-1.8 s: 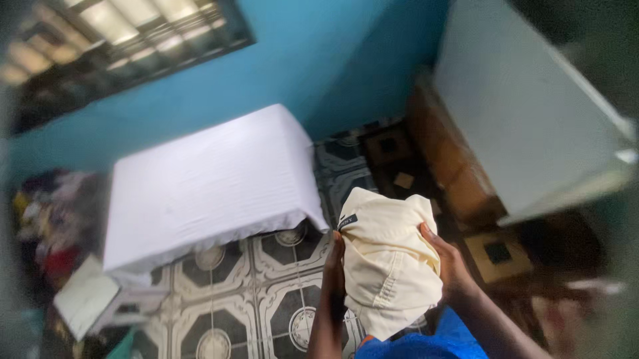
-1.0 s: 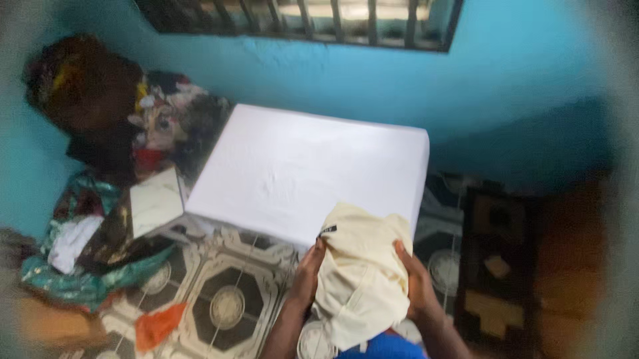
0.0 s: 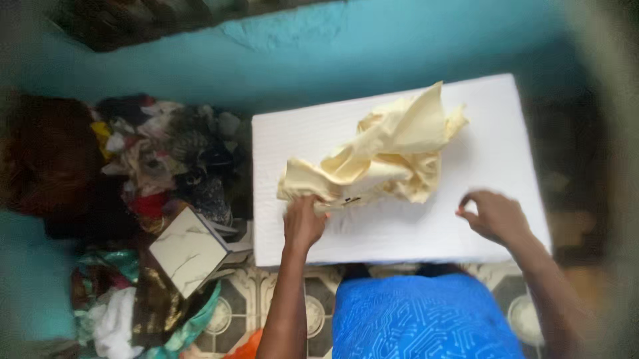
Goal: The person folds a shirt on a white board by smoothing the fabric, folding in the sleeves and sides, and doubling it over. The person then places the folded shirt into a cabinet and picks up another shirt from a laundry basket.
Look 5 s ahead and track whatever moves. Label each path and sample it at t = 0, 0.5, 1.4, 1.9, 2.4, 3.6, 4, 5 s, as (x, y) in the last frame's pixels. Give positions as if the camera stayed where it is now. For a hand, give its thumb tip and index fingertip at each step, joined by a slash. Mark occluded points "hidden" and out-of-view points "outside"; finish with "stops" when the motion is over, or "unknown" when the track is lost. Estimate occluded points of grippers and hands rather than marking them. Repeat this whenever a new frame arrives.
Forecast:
cream long-sleeved shirt: (377, 158) (392, 160) (387, 153) (392, 163) (395, 170) (374, 189) (392, 165) (410, 152)
left hand: (327, 215)/(320, 201) (363, 201)/(350, 185) (371, 207)/(364, 202) (318, 197)/(314, 200) (342, 199)/(340, 203) (267, 194)/(281, 191) (287, 184)/(296, 179) (313, 159)/(314, 142)
right hand: (458, 214)/(465, 211) (429, 225)/(433, 219) (423, 190)/(431, 196) (437, 223)/(438, 228) (422, 202)/(416, 181) (488, 163)/(495, 161) (420, 181)/(431, 151) (489, 119)/(503, 112)

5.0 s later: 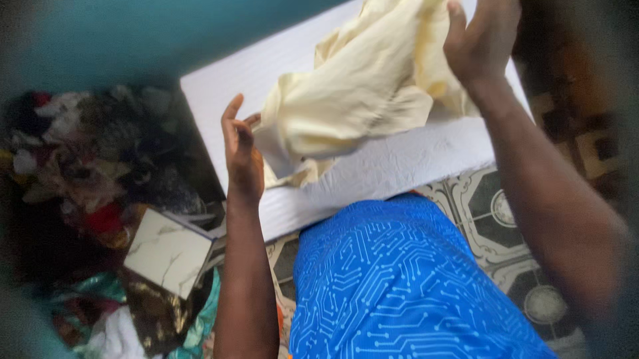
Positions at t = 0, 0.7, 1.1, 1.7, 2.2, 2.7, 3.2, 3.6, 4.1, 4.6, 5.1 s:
cream long-sleeved shirt: (364, 90) (369, 91) (361, 61) (368, 93) (370, 89) (361, 129) (348, 123) (337, 119) (333, 120) (337, 114) (351, 132)
left hand: (247, 132)/(248, 106) (259, 140)/(258, 142) (150, 113)/(144, 94) (277, 164)/(258, 154) (250, 152)/(233, 143) (218, 197)/(208, 198) (350, 169)/(337, 139) (193, 156)/(158, 138) (332, 142)/(326, 118) (312, 137)/(316, 128) (295, 190)/(301, 184)
right hand: (452, 20)/(469, 7) (443, 102)/(455, 100) outside (425, 142)/(435, 122) (516, 108)/(525, 111) (476, 148)/(492, 134) (387, 123)/(383, 106) (428, 103)/(427, 91) (433, 120)/(441, 115) (460, 105)/(462, 108) (455, 176)/(464, 166)

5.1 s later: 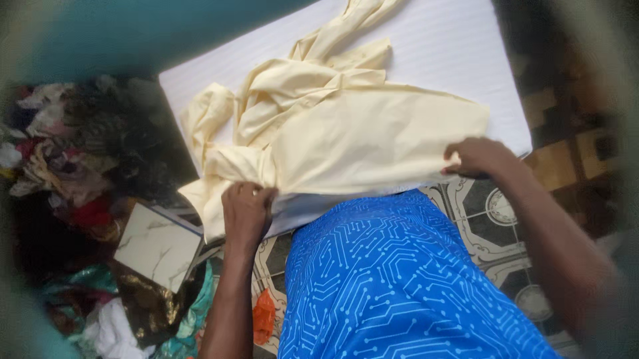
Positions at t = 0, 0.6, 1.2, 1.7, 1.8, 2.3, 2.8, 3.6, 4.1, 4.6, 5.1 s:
cream long-sleeved shirt: (324, 130) (317, 130) (311, 108) (311, 116) (312, 118) (314, 116) (317, 121) (322, 119) (322, 117) (325, 116) (318, 124)
left hand: (268, 196)/(274, 189) (288, 164)/(273, 152) (300, 158)/(301, 139) (298, 163)/(293, 154) (307, 164)/(301, 161) (306, 161)/(307, 158) (304, 163)/(302, 152) (303, 158)/(298, 156) (319, 150)/(316, 147) (316, 156)/(316, 155) (367, 157)/(377, 142)
right hand: (437, 167)/(446, 155) (456, 108)/(469, 101) (403, 132)/(402, 113) (410, 139)/(411, 127) (405, 137)/(403, 129) (407, 140)/(412, 138) (426, 135)/(439, 120) (440, 140)/(441, 136) (427, 133)/(429, 128) (427, 141)/(432, 140) (416, 148)/(422, 142)

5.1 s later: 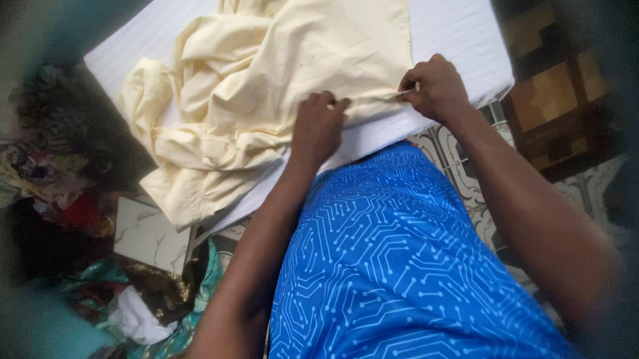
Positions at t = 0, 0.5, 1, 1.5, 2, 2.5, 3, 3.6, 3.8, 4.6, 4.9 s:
cream long-sleeved shirt: (280, 85) (269, 78) (266, 75) (264, 78) (265, 82) (271, 83) (272, 77) (275, 77) (275, 78) (273, 83) (274, 83)
left hand: (339, 118)/(348, 99) (358, 122)/(379, 102) (367, 125)/(369, 122) (340, 118)/(342, 110) (312, 128)/(315, 123) (297, 143)/(315, 121) (289, 142)/(287, 125) (282, 158)/(269, 131) (282, 161)/(275, 132) (287, 160)/(275, 136) (284, 155)/(274, 137)
right hand: (396, 99)/(403, 92) (387, 105)/(395, 98) (396, 94)/(396, 93) (396, 102)/(385, 105) (376, 123)/(364, 112) (367, 126)/(341, 111) (370, 128)/(365, 92) (378, 132)/(397, 87) (387, 136)/(410, 86) (334, 158)/(324, 114) (361, 153)/(361, 107)

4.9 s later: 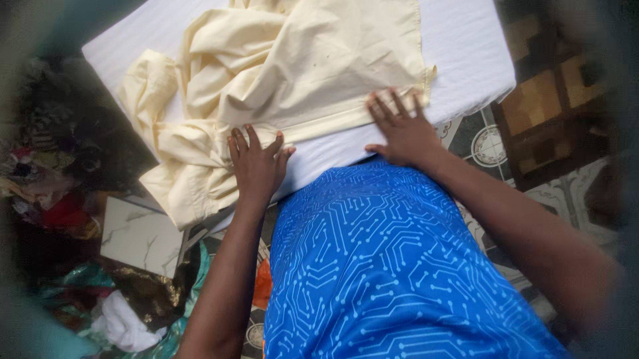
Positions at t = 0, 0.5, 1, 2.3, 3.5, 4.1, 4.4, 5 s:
cream long-sleeved shirt: (282, 80) (279, 79) (280, 77) (279, 80) outside (311, 51) (316, 60) (317, 77)
left hand: (292, 151)/(281, 134) (286, 149)/(278, 136) (270, 152)/(256, 128) (236, 145)/(227, 141) outside (273, 165)/(271, 157) (234, 118)/(232, 127) (224, 210)/(228, 209)
right hand: (367, 148)/(367, 103) (396, 107)/(416, 72) (414, 96)/(411, 99) (453, 57)/(461, 60) outside (476, 82)/(470, 84) (383, 132)/(377, 106) (418, 128)/(399, 100)

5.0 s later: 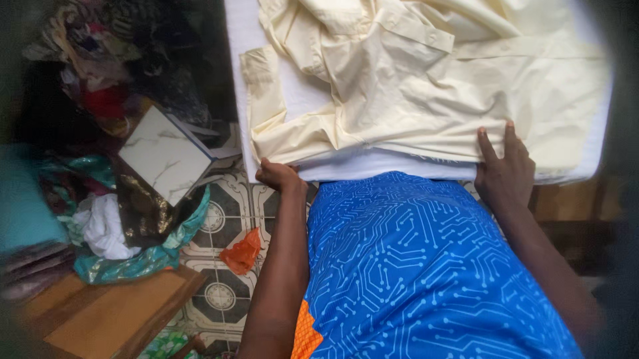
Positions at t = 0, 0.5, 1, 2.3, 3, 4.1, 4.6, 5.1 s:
cream long-sleeved shirt: (419, 80) (424, 77) (413, 69) (390, 49) (417, 58) (416, 69) (415, 68) (410, 81)
left hand: (264, 160)/(264, 162) (326, 99)/(309, 92) (296, 135)/(295, 143) (283, 99)/(284, 103) (287, 123)/(274, 117) (280, 121)/(264, 111) (338, 57)/(348, 23) (265, 135)/(256, 126)
right hand: (483, 165)/(481, 133) (490, 166)/(488, 143) (487, 162)/(487, 147) outside (527, 148)/(556, 137) (540, 167)/(561, 152) (525, 119)/(541, 101) (519, 207)/(513, 198)

